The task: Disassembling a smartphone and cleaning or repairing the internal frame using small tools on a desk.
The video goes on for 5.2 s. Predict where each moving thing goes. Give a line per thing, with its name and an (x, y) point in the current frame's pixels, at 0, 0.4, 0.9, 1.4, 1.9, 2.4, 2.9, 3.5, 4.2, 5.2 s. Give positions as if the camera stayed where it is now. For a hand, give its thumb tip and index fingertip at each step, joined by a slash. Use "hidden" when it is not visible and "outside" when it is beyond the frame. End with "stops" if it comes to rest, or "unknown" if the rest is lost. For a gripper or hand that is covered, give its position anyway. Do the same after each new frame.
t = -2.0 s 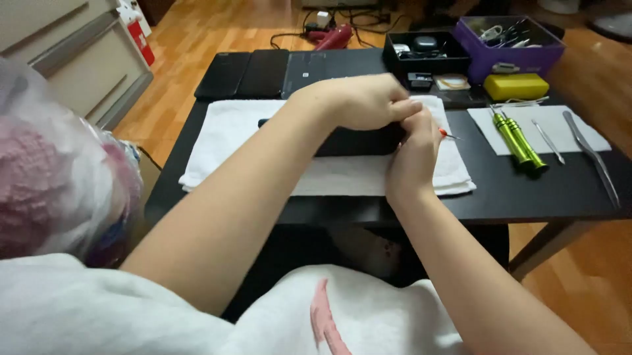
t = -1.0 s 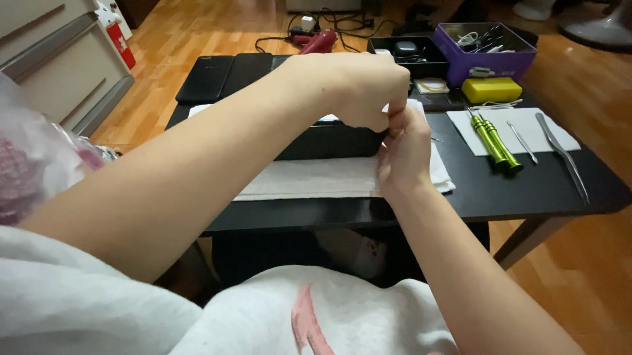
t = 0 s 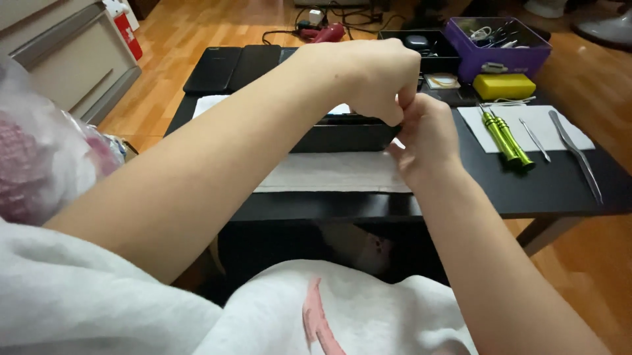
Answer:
left hand: (386, 113)/(389, 122) (387, 114)/(378, 119) (392, 120)/(399, 113) (389, 119)/(393, 119) (389, 128)/(395, 120) (389, 124)/(396, 117) (389, 136)/(390, 134) (388, 112)/(397, 114) (263, 120)/(281, 115) (325, 169)/(312, 88)
right hand: (404, 120)/(407, 112) (405, 116)/(403, 105) (406, 120)/(402, 103) (403, 117)/(393, 102) (402, 112)/(380, 83) (404, 116)/(401, 90) (403, 129)/(405, 84) (397, 106)/(390, 91) (392, 127)/(373, 104) (385, 171)/(349, 161)

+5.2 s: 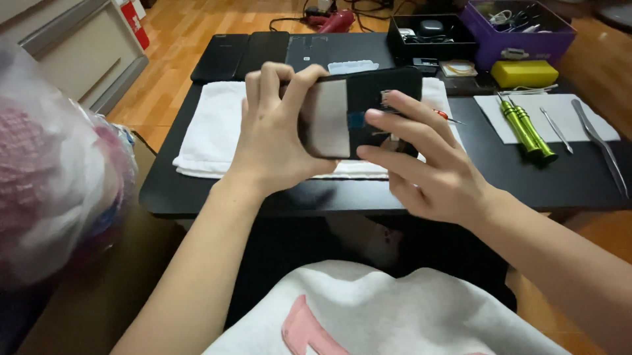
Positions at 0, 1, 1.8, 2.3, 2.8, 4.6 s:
blue smartphone with exposed internals: (338, 115) (353, 110) (339, 117) (345, 122) (343, 114) (356, 55)
left hand: (336, 160)/(323, 76) (346, 116)/(341, 65) (343, 146)/(333, 117) (345, 143)/(329, 131) (359, 159)/(334, 96) (375, 40)/outside
right hand: (400, 163)/(362, 153) (408, 144)/(394, 105) (405, 113)/(421, 91) (405, 132)/(382, 95) (402, 94)/(387, 86) outside

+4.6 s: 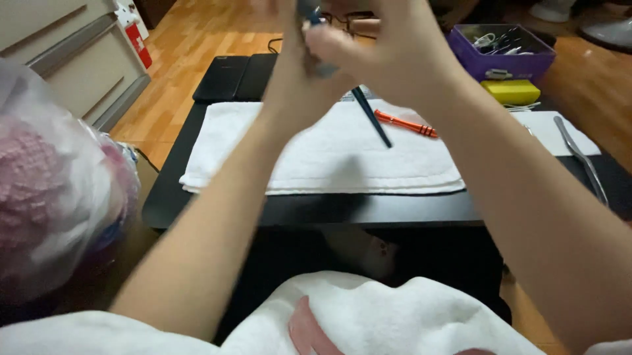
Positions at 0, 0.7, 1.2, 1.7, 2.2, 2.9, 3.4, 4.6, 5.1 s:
blue smartphone with exposed internals: (348, 79) (341, 114) (377, 84) (387, 104) (360, 110) (379, 123) stops
left hand: (365, 65)/outside (309, 120)/(294, 94) (287, 103)/(299, 79) (311, 105)/(345, 80) (306, 120)/(302, 83) (329, 123)/(336, 100) (323, 118)/(345, 98) (323, 125)/(340, 101) (325, 127)/(341, 101)
right hand: (314, 28)/(319, 4) (329, 117)/(334, 104) (422, 85)/(414, 88) (415, 106)/(405, 109) (393, 104)/(376, 101) (337, 127)/(354, 112) (326, 126)/(345, 115) (329, 128)/(343, 122) (331, 127)/(345, 122)

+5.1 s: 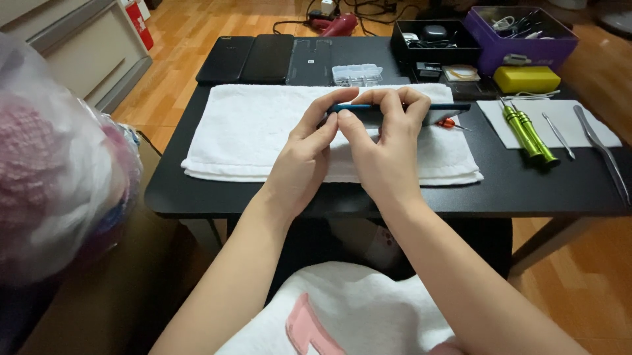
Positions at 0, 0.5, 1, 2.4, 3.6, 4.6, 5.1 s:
left hand: (337, 112)/(354, 84) (337, 110)/(356, 80) (338, 111)/(353, 77) (341, 115)/(357, 79) (342, 121)/(361, 79) (340, 116)/(351, 66) (343, 122)/(346, 69)
right hand: (342, 112)/(357, 107) (343, 112)/(359, 107) (347, 111)/(360, 107) (356, 109)/(367, 111) (350, 120)/(364, 116) (352, 122)/(363, 118) (356, 122)/(363, 119)

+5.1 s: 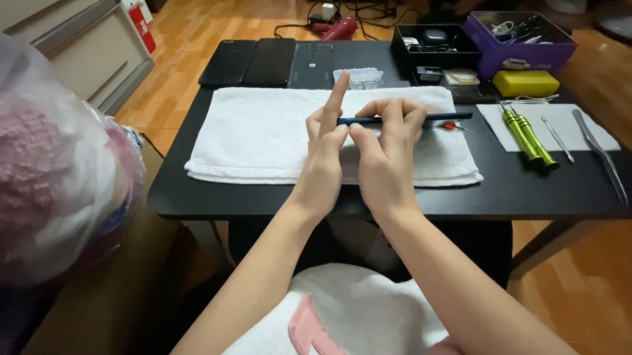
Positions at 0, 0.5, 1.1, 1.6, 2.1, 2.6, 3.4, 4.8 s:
blue smartphone with exposed internals: (403, 119) (401, 118) (396, 117) (397, 118) (401, 120) (400, 119) (394, 119) (386, 123)
left hand: (344, 126)/(347, 74) (341, 125)/(339, 73) (327, 123)/(323, 73) (330, 122)/(334, 71) (338, 125)/(326, 73) (335, 123)/(359, 100) (329, 125)/(352, 107) (334, 117)/(343, 128)
right hand: (357, 126)/(364, 123) (349, 124)/(358, 118) (345, 123)/(339, 119) (349, 122)/(345, 119) (355, 119)/(349, 120) (355, 123)/(349, 116) (353, 125)/(354, 107) (359, 127)/(361, 111)

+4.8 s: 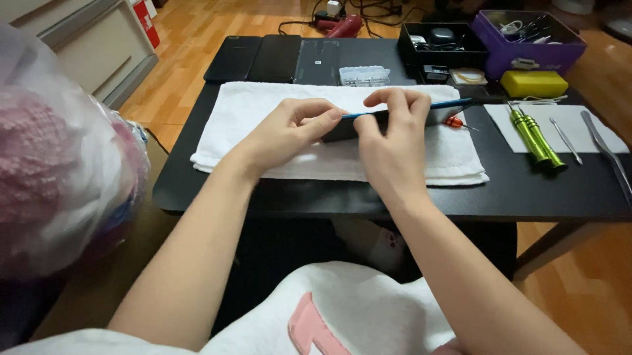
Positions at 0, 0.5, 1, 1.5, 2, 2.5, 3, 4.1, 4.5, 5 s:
blue smartphone with exposed internals: (393, 119) (395, 119) (395, 116) (395, 55) (400, 86) (404, 106) (399, 112) (369, 107) stops
left hand: (341, 113)/(349, 125) (340, 110)/(339, 123) (337, 100)/(341, 116) (394, 0)/(347, 46) (414, 49)/(419, 38) (410, 68)/(427, 57) (460, 44)/(429, 51) (396, 119)/(396, 109) (399, 116)/(395, 109) (397, 132)/(381, 61)
right hand: (366, 123)/(369, 107) (340, 117)/(350, 121) (345, 111)/(353, 116) (384, 31)/(380, 46) (443, 43)/(383, 34) (429, 91)/(405, 92) (422, 89)/(416, 63) (421, 93)/(413, 72) (424, 94)/(413, 76) (426, 98)/(420, 74)

